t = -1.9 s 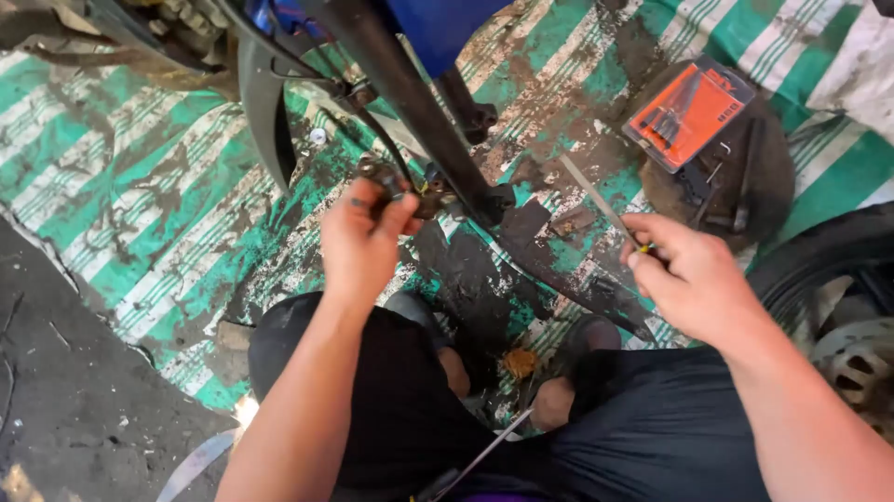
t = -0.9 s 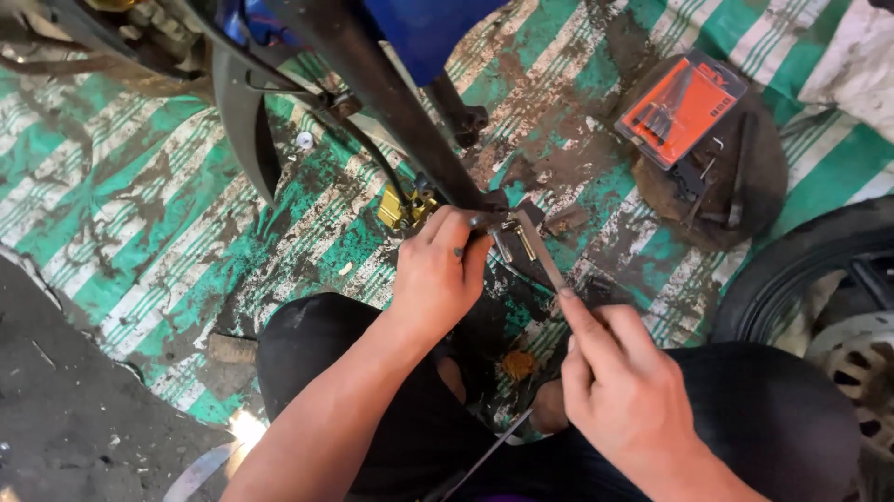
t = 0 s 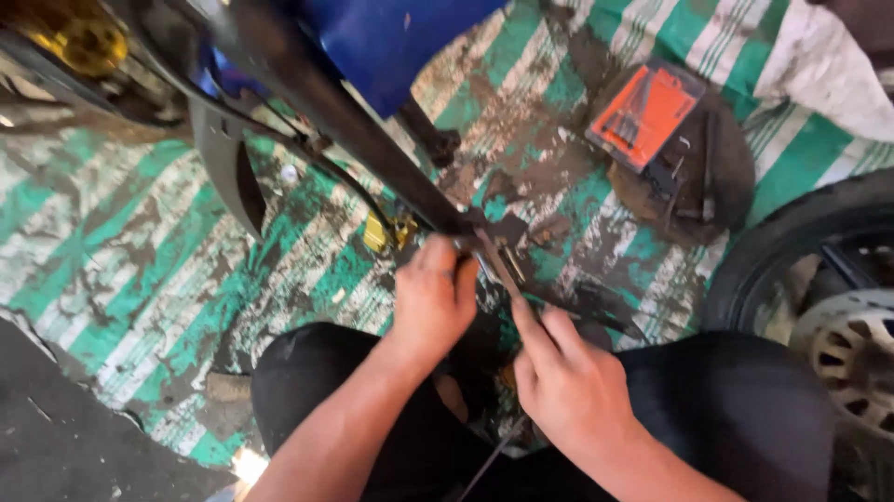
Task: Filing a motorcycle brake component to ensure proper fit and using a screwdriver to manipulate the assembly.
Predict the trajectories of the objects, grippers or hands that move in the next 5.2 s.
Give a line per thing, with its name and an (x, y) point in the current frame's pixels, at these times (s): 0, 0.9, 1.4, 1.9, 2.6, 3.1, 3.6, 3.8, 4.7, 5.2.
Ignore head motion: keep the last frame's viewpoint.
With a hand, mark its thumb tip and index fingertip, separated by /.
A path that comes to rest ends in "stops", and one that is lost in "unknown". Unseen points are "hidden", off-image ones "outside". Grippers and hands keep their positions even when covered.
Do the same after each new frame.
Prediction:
dark metal brake caliper bracket with two pins: (472, 244) (462, 225) hidden hidden (483, 223) (481, 240) (496, 265) (483, 254) (465, 238) (482, 256)
flat file with black and yellow handle: (511, 286) (623, 292) (613, 421) (471, 482) (772, 375) (560, 348) (528, 349) (537, 377) (533, 373) (519, 342)
tapered file with black and yellow handle: hidden hidden outside (515, 460) (634, 340) (530, 290) (514, 279) (522, 300) (520, 300) (511, 281)
left hand: (471, 264)/(472, 249) (459, 236)/(453, 225) unknown
right hand: (532, 336)/(516, 282) (608, 309)/(609, 265) (572, 422)/(599, 431) (503, 477)/(480, 455) (717, 390)/(685, 360) (574, 356)/(567, 314) (547, 352)/(536, 303) (553, 361)/(539, 314) (550, 357)/(538, 310) (545, 347)/(533, 301)

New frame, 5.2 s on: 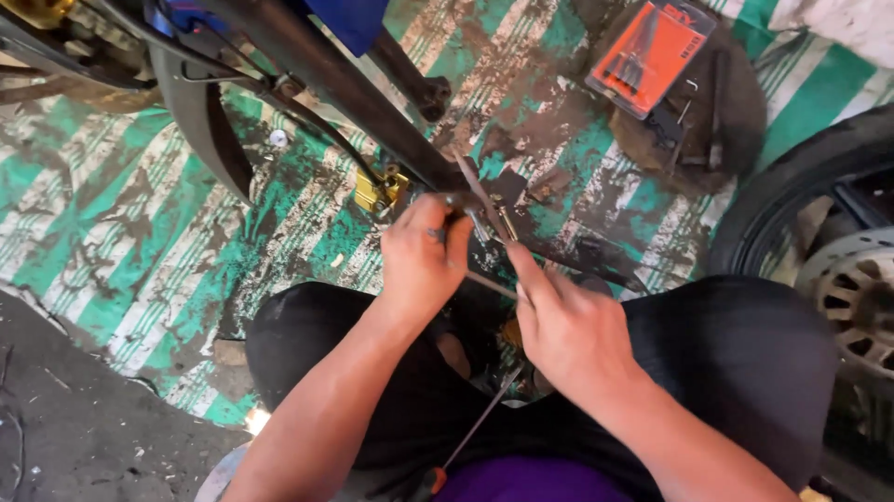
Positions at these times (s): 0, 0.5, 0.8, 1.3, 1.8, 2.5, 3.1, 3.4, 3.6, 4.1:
dark metal brake caliper bracket with two pins: (471, 206) (492, 213) (421, 164) (393, 166) (343, 170) (439, 197) (475, 221) stops
flat file with black and yellow handle: (510, 293) (517, 286) (627, 289) (520, 325) (549, 374) (878, 68) (756, 108) (718, 128) (719, 117) (689, 117)
tapered file with black and yellow handle: (500, 230) (508, 221) (547, 244) (480, 307) (502, 396) (837, 44) (698, 150) (690, 154) (692, 154) (679, 155)
orange and black screwdriver: (453, 457) (453, 457) (453, 457) (453, 457) (453, 457) (770, 65) (707, 89) stops
left hand: (462, 218)/(456, 208) (491, 215)/(475, 217) (429, 173)/(417, 181) (409, 172)/(393, 169) (371, 184)/(355, 174) (442, 214)/(436, 197) (477, 234)/(470, 220) stops
right hand: (538, 298)/(523, 250) (537, 285)/(517, 243) (583, 301)/(568, 266) (513, 354)/(512, 343) (576, 420)/(569, 399) (817, 82)/(820, 76) (729, 118)/(735, 118) (697, 142)/(699, 146) (706, 130)/(706, 146) (681, 142)/(712, 144)

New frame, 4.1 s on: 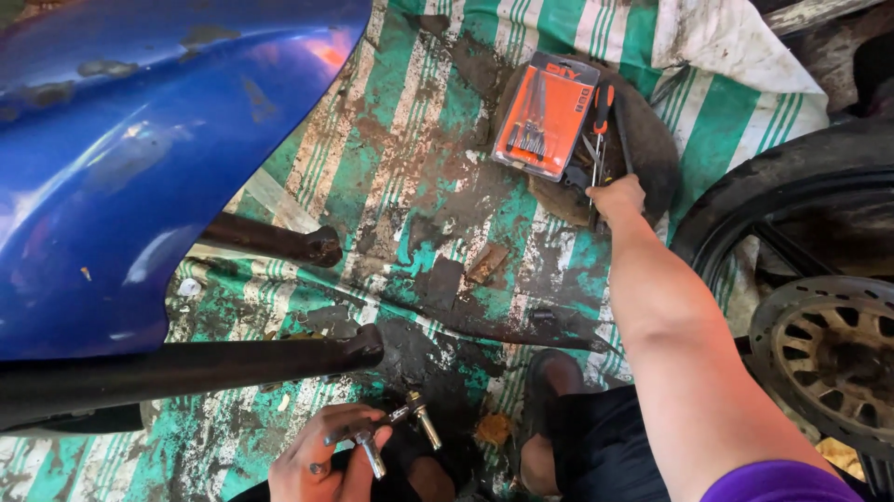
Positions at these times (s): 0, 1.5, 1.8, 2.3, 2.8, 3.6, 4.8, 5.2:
dark metal brake caliper bracket with two pins: (377, 424) (300, 496) outside outside (442, 433) (409, 497) outside (430, 422)
flat file with black and yellow handle: (594, 165) (515, 304) (495, 429) (476, 474) (533, 383) (536, 464) (531, 440) (521, 386)
left hand: (387, 437)/(376, 423) (286, 497)/(301, 482) outside outside (252, 484)/(270, 454) outside/(442, 494) outside outside
right hand: (593, 191)/(622, 185) (557, 322)/(532, 295) (502, 462)/(470, 430) outside (468, 438)/(468, 410) outside/(432, 470) (445, 488)/(437, 453) (451, 420)/(455, 399)

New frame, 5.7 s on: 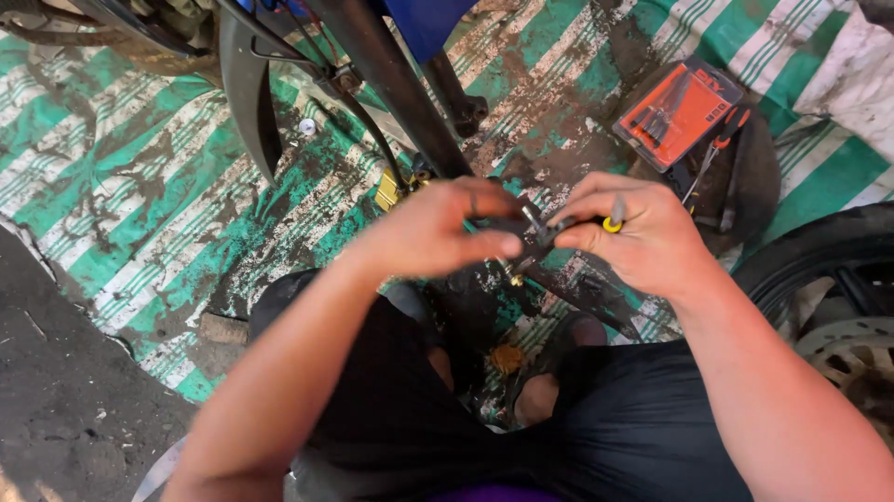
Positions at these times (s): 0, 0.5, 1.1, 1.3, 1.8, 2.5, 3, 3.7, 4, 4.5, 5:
dark metal brake caliper bracket with two pins: (536, 243) (530, 277) (511, 212) (490, 209) (486, 245) (492, 238) (475, 223) (478, 217) (482, 223) (489, 236) (486, 238)
flat file with black and yellow handle: (615, 218) (616, 239) (677, 149) (628, 231) (531, 287) (512, 253) (516, 261) (514, 274) (519, 270) (513, 232) (514, 261)
left hand: (515, 239)/(514, 217) (532, 311)/(537, 288) (504, 230)/(505, 215) (485, 229)/(494, 210) (471, 252)/(478, 230) (473, 241)/(478, 228) (467, 230)/(467, 219) (474, 233)/(482, 221) (474, 238)/(481, 224) (481, 240)/(484, 227) (474, 237)/(480, 221)
right hand: (555, 243)/(561, 229) (549, 272)/(546, 261) (668, 218)/(639, 169) (640, 296)/(640, 229) (551, 366)/(539, 301) (535, 325)/(521, 270) (541, 326)/(527, 270) (540, 328)/(527, 272) (541, 327)/(529, 269) (543, 308)/(531, 252) (539, 316)/(525, 260)

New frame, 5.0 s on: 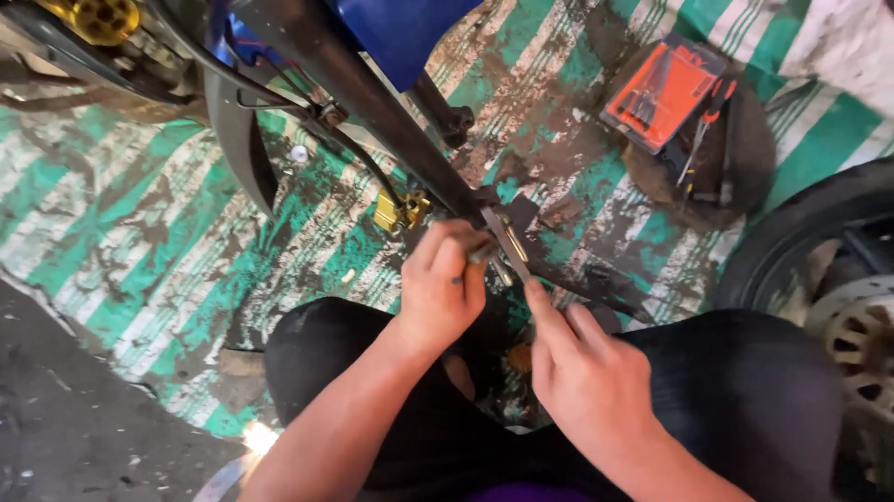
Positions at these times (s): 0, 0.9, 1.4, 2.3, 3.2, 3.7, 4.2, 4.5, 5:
dark metal brake caliper bracket with two pins: (490, 250) (480, 222) (482, 228) (493, 244) (511, 253) (494, 251) (510, 256) (502, 254) (522, 263)
flat file with black and yellow handle: (521, 269) (521, 256) (518, 260) (525, 264) (539, 259) (544, 284) (531, 267) (526, 262) (530, 246)
left hand: (478, 250)/(482, 234) (476, 237)/(465, 232) (476, 243)/(481, 229) (483, 249)/(489, 238) (492, 258)/(498, 244) (486, 252)/(496, 238) (495, 257)/(503, 242) (486, 256)/(497, 240) (497, 258)/(508, 241)
right hand: (552, 320)/(531, 267) (545, 307)/(529, 261) (548, 319)/(532, 268) (555, 329)/(542, 276) (563, 321)/(553, 276) (570, 329)/(554, 282) (570, 330)/(552, 283) (564, 325)/(547, 280) (565, 314)/(549, 269)

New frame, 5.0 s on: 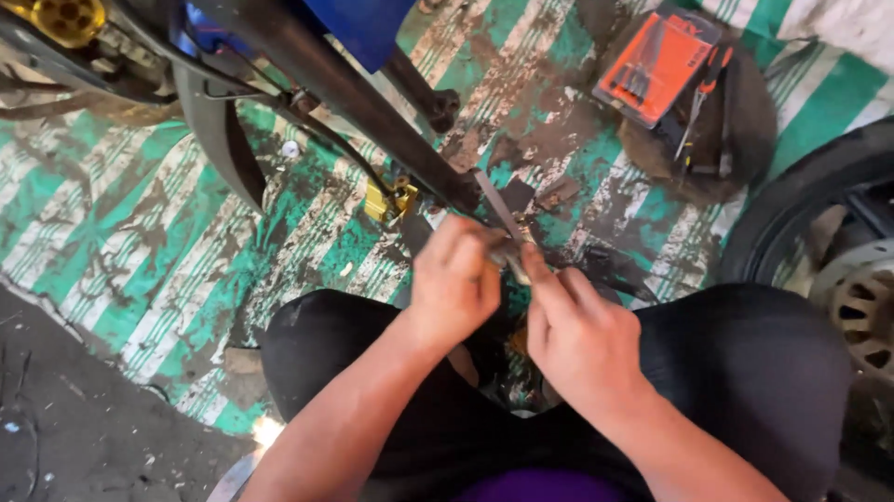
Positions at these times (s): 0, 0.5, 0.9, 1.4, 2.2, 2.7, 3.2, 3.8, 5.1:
dark metal brake caliper bracket with two pins: (506, 251) (478, 242) (485, 242) (467, 212) (468, 209) (492, 227) (483, 222) (459, 207) (507, 245)
flat file with black and yellow handle: (514, 234) (554, 257) (513, 256) (617, 251) (553, 279) (528, 268) (518, 267) (537, 293) (526, 249)
left hand: (481, 248)/(490, 230) (469, 240)/(464, 230) (474, 245)/(476, 229) (474, 222)/(468, 221) (478, 227)/(465, 229) (490, 242)/(491, 230) (478, 240)/(474, 229) (460, 219)/(446, 223) (499, 245)/(491, 238)
right hand: (552, 302)/(533, 256) (580, 314)/(568, 267) (552, 307)/(533, 266) (628, 319)/(630, 273) (580, 343)/(567, 292) (559, 315)/(539, 263) (554, 329)/(537, 276) (569, 354)/(553, 303) (552, 315)/(538, 266)

